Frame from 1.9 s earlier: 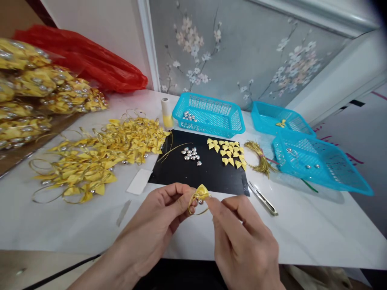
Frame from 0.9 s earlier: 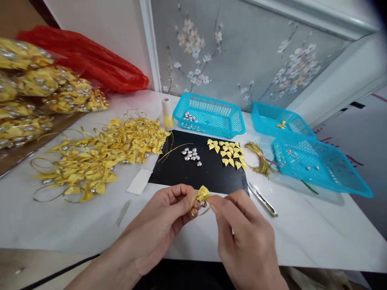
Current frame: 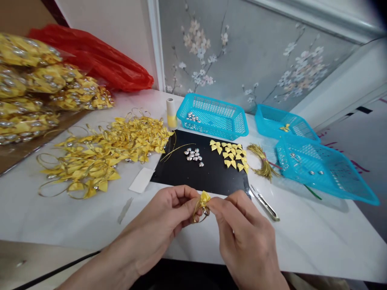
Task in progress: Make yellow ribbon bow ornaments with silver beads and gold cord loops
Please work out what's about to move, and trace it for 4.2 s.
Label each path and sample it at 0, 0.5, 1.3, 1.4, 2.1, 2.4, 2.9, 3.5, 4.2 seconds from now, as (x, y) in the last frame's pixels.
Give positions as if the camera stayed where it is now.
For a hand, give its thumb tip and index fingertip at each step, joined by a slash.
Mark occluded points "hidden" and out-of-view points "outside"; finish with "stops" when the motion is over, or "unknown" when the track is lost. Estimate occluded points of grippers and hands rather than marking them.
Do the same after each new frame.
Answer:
left hand: (209, 200)/(204, 205) (207, 197)/(204, 208) (208, 197)/(204, 208) (207, 195)/(204, 208) (205, 199)/(201, 212) (204, 198)/(203, 212) (208, 202)/(201, 214) (204, 201)/(203, 214) (195, 192)/(195, 199)
right hand: (223, 206)/(206, 205) (223, 207)/(206, 204) (227, 211)/(205, 201) (227, 211)/(205, 200) (225, 211)/(206, 204) (225, 215)/(204, 204) (217, 205)/(205, 212) (215, 207)/(205, 215) (228, 214)/(221, 199)

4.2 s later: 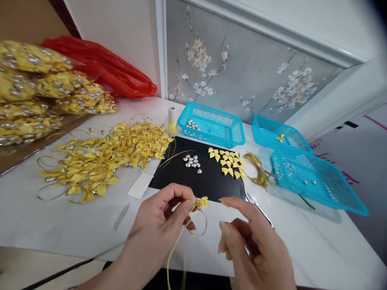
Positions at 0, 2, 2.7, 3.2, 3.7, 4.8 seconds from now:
yellow ribbon bow with silver bead and gold loop: (201, 204) (201, 217) (206, 214) (211, 207) (211, 204) (210, 209)
left hand: (195, 198)/(195, 205) (190, 210)/(192, 221) (202, 218)/(212, 211) (203, 205)/(206, 220) (206, 202)/(210, 209) (200, 205)/(212, 212)

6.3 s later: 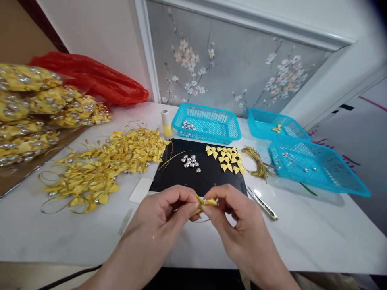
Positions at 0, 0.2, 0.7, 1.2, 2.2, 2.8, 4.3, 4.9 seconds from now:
yellow ribbon bow with silver bead and gold loop: (204, 203) (204, 207) (202, 207) (202, 202) (198, 194) (201, 199) (204, 198) (203, 203)
left hand: (198, 203)/(200, 215) (195, 208)/(205, 213) (188, 207)/(202, 210) (196, 204)/(203, 218) (192, 196)/(194, 202) (200, 197)/(200, 203) (207, 200)/(202, 205) (205, 204)/(203, 203)
right hand: (208, 205)/(205, 206) (206, 205)/(204, 211) (205, 204)/(205, 214) (206, 202)/(203, 209) unknown

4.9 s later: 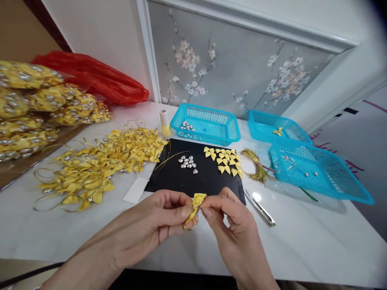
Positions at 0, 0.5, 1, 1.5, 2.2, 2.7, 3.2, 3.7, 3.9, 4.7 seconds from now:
yellow ribbon bow with silver bead and gold loop: (196, 206) (197, 206) (200, 208) (203, 207) (198, 207) (191, 197) (189, 200) (194, 214) (197, 218) (193, 202)
left hand: (197, 208)/(196, 207) (201, 207)/(194, 208) (205, 212)/(201, 213) (205, 214)/(200, 217) (199, 212)/(200, 215) (185, 204)/(190, 209) (184, 205)/(184, 213) (181, 215)/(193, 210) (185, 210)/(198, 220) (180, 202)/(194, 207)
right hand: (207, 206)/(198, 214) (211, 213)/(195, 209) (208, 211)/(200, 220) (206, 214)/(197, 214) (208, 212)/(202, 206) (224, 225)/(215, 236) unknown

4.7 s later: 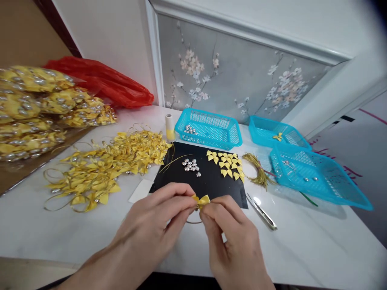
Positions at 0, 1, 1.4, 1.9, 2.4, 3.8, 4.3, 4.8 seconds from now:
yellow ribbon bow with silver bead and gold loop: (200, 202) (202, 212) (198, 199) (194, 191) (195, 200) (196, 205) (196, 201) (193, 202)
left hand: (188, 203)/(201, 208) (194, 211)/(205, 213) (195, 196)/(200, 209) (189, 187)/(195, 194) (197, 200)/(196, 210) (202, 199)/(195, 214) (203, 203)/(199, 215) (204, 203)/(196, 214)
right hand: (210, 214)/(197, 224) (211, 208)/(205, 219) (219, 222)/(201, 216) unknown

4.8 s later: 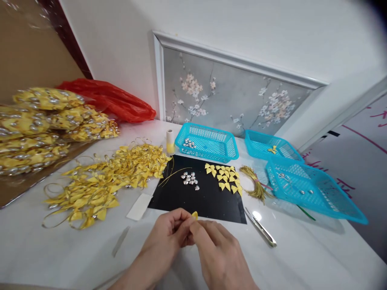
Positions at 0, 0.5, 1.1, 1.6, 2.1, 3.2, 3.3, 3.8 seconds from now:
yellow ribbon bow with silver bead and gold loop: (194, 217) (196, 221) (199, 226) (191, 223) (198, 225) (194, 216) (185, 209) (192, 216)
metal thread snips: (261, 228) (261, 228) (261, 228) (261, 228) (261, 228) (261, 228) (261, 228) (254, 219)
needle with yellow thread: hidden (215, 219) (223, 205) (226, 215) (233, 214) (249, 217) hidden hidden
left hand: (206, 218)/(197, 229) (199, 214)/(193, 230) (200, 222)/(193, 238) (191, 215)/(186, 232) (192, 219)/(187, 235) (194, 210)/(185, 209) (188, 205)/(176, 204) (192, 215)/(196, 214)
right hand: (201, 232)/(187, 233) (224, 216)/(219, 223) (225, 206)/(224, 200) (235, 207)/(228, 208) (243, 201)/(237, 201) (270, 229)/(256, 227) (289, 235)/(277, 231) (256, 228)/(250, 220)

